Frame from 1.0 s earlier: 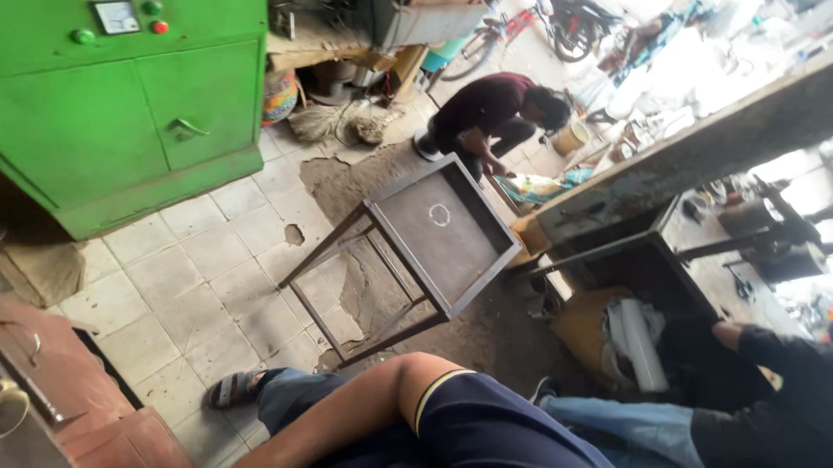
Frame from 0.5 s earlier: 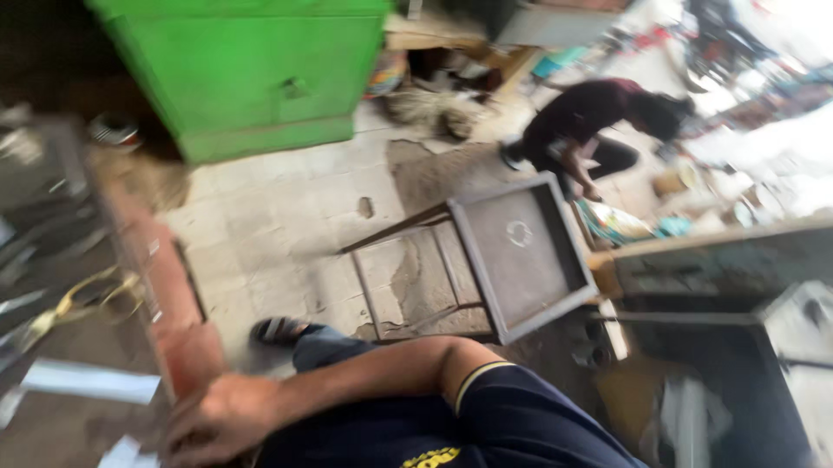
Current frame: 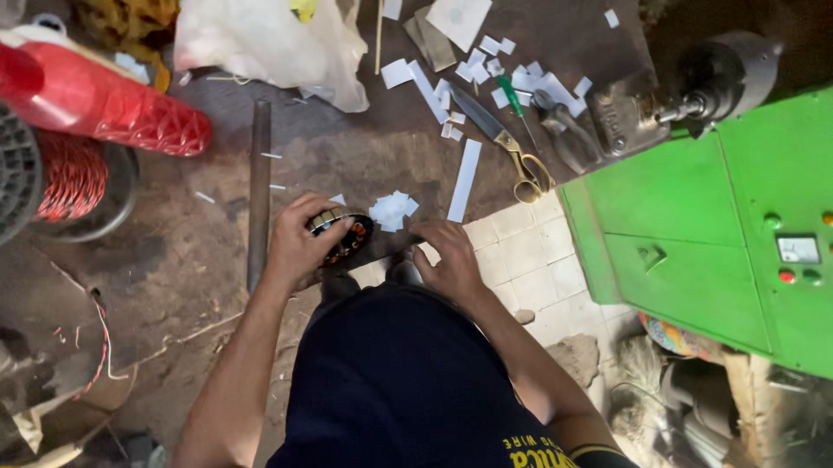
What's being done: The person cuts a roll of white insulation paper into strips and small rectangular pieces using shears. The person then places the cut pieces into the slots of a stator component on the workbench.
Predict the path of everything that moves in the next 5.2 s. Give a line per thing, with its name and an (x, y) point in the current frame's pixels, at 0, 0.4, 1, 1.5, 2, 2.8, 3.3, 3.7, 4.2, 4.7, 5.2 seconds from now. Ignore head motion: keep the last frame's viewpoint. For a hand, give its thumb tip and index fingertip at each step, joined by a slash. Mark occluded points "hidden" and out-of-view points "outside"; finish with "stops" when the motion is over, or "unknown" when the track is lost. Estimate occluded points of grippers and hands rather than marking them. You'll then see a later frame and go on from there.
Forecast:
round stator with copper windings: (341, 234) (353, 224) (338, 203) (320, 199) (347, 190) (340, 186) (341, 183) (328, 183) (344, 183) (351, 172) (346, 171)
small white paper piece: hidden (427, 235) (360, 215) (329, 187) hidden hidden hidden hidden hidden hidden hidden
small white paper piece: hidden hidden hidden hidden hidden hidden (366, 187) (343, 170) hidden hidden hidden
small white paper piece: hidden hidden hidden hidden hidden (403, 226) (405, 227) (407, 227) (409, 228) (394, 190) (360, 165)
left hand: (346, 222)/(339, 207) (354, 232)/(352, 180) (342, 210)/(321, 178) (335, 200)/(325, 178) (351, 179)/(340, 169) (348, 172)/(338, 162) (346, 189)/(332, 157) (344, 186)/(330, 160) (348, 171)/(338, 163) (360, 179)/(338, 144) (353, 178)/(343, 148)
right hand: (412, 249)/(412, 228) (431, 249)/(425, 238) (365, 225)/(366, 219) (335, 196)/(338, 191) (454, 205)/(454, 200) (430, 244)/(417, 230) (370, 201)/(373, 192) (350, 178)/(351, 174) (408, 248)/(400, 235) (395, 208)/(398, 192) (358, 168)/(360, 169)

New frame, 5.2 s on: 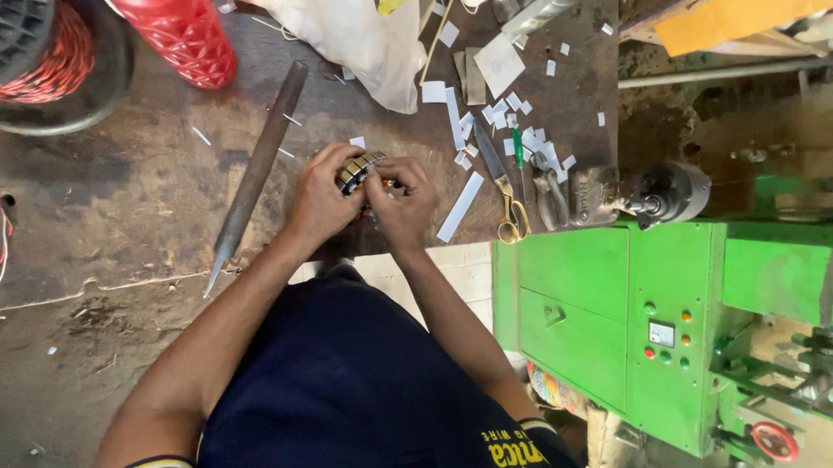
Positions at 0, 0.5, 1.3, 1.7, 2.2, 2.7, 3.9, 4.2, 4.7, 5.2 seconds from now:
small white paper piece: (408, 218) (408, 218) (402, 179) (374, 159) hidden hidden hidden hidden hidden hidden
small white paper piece: hidden hidden hidden hidden hidden hidden (402, 208) (408, 213) (426, 204) (419, 220)
left hand: (366, 180)/(360, 151) (370, 167)/(360, 161) (378, 179)/(367, 136) (370, 176)/(366, 147) (373, 161)/(363, 151) (372, 162)/(365, 152) (372, 164)/(361, 153) (373, 162)/(364, 153) (373, 167)/(363, 158) (375, 177)/(365, 146)
right hand: (371, 171)/(372, 172) (414, 247)/(410, 229) (404, 196)/(408, 187) (378, 165)/(378, 167) (421, 210)/(416, 190) (423, 256)/(414, 245) (412, 228)/(413, 195) (399, 266)/(408, 220) (406, 269)/(421, 210) (422, 229)/(425, 218)

